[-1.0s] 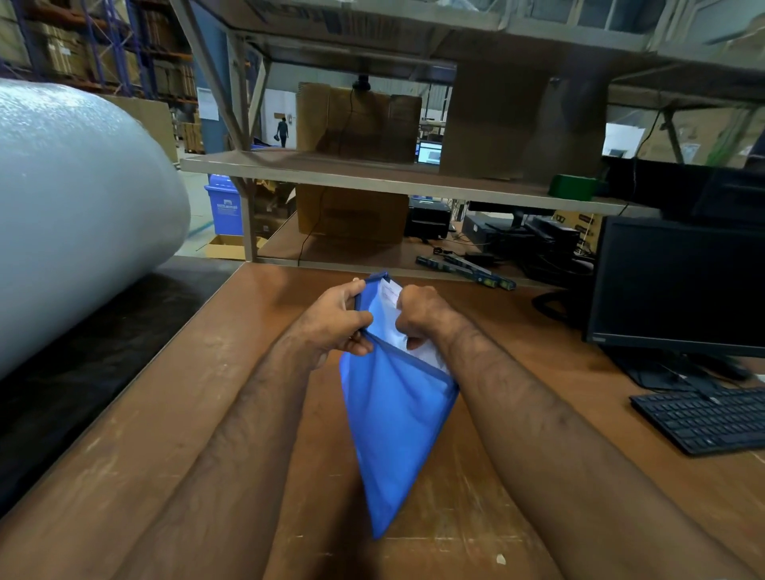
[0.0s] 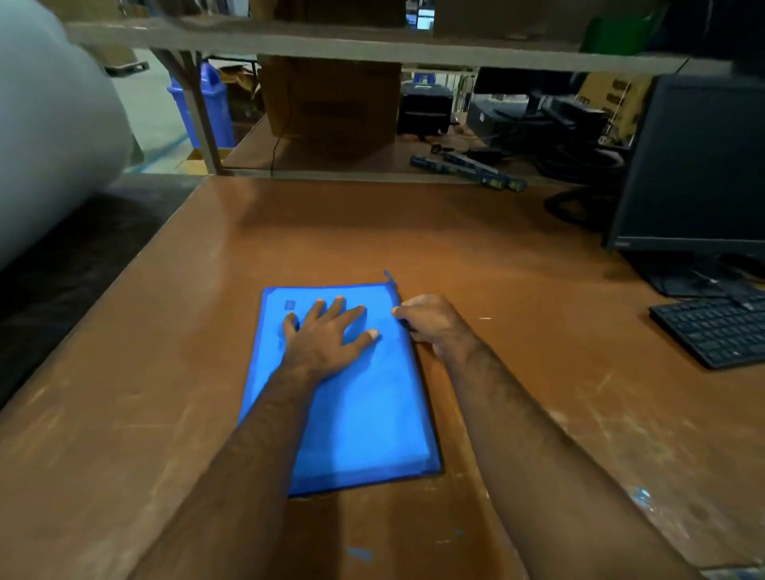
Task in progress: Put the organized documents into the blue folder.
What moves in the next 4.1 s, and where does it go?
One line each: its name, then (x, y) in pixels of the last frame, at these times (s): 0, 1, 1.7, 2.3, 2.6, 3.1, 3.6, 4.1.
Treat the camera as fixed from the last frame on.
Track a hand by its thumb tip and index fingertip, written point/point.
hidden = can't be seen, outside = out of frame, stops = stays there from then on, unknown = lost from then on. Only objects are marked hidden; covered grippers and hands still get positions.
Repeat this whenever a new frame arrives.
blue zip folder: (341, 383) (358, 372) (359, 366) (356, 357) (358, 353) (364, 339) (364, 334) (388, 295)
left hand: (375, 333)/(361, 308) (411, 303)/(411, 283) (412, 292)/(411, 279) (409, 332)/(425, 308) (414, 349)/(435, 328) (428, 356)/(438, 336) (347, 368)/(338, 348) (376, 320)/(367, 298)
right hand: (391, 316)/(394, 321) (414, 285)/(405, 278) (432, 310)/(429, 308) (441, 354)/(439, 348) (448, 377)/(444, 369) (473, 429)/(466, 422) (389, 369)/(405, 336) (410, 326)/(427, 300)

